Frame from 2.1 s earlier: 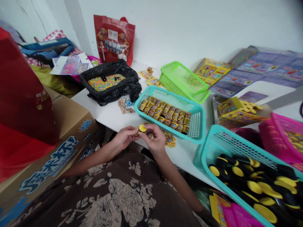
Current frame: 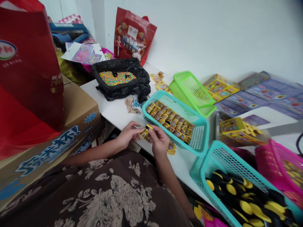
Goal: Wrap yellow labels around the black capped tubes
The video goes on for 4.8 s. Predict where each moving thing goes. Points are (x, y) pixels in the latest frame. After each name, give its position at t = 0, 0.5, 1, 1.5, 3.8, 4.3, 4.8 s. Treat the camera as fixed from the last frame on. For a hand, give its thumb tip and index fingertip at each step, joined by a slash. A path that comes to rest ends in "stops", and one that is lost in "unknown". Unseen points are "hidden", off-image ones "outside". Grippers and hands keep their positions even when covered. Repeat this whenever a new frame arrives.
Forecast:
black tube with yellow cap: (148, 129) (147, 130) (148, 134) (148, 133) hidden hidden (144, 135)
left hand: (145, 129)/(142, 128) (148, 134)/(147, 128) (146, 136)/(145, 131) (144, 134)/(145, 129) unknown
right hand: (150, 129)/(149, 126) (142, 138)/(147, 127) stops

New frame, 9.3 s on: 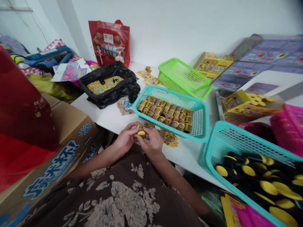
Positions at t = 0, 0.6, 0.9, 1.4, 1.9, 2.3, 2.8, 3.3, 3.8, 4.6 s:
yellow printed label sleeve: (140, 127) (137, 134) (140, 134) (142, 135) (140, 133) (142, 136) (141, 135) (140, 137) (141, 137) (141, 127)
left hand: (140, 126)/(138, 125) (140, 130)/(137, 127) (141, 131)/(141, 128) (142, 134)/(142, 130) (145, 136)/(142, 130) (143, 133)/(142, 132) (143, 132)/(143, 129) (143, 131)/(142, 129) (140, 126)/(141, 129) (140, 127)/(140, 128)
right hand: (138, 135)/(142, 128) (143, 133)/(143, 125) (143, 134)/(143, 126) (138, 136)/(141, 128) (145, 130)/(144, 131) (148, 132)/(143, 126) (146, 131)/(144, 127) (145, 132)/(143, 132) (145, 134)/(144, 132) (142, 136)/(141, 129)

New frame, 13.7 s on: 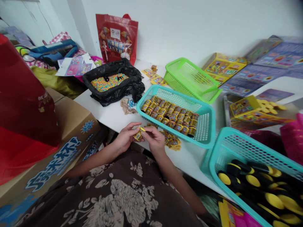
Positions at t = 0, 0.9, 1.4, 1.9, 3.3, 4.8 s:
yellow printed label sleeve: (138, 136) (136, 139) (137, 137) (140, 135) (142, 127) (143, 126)
left hand: (142, 128)/(142, 127) (141, 127)/(136, 132) (143, 131)/(141, 128) stops

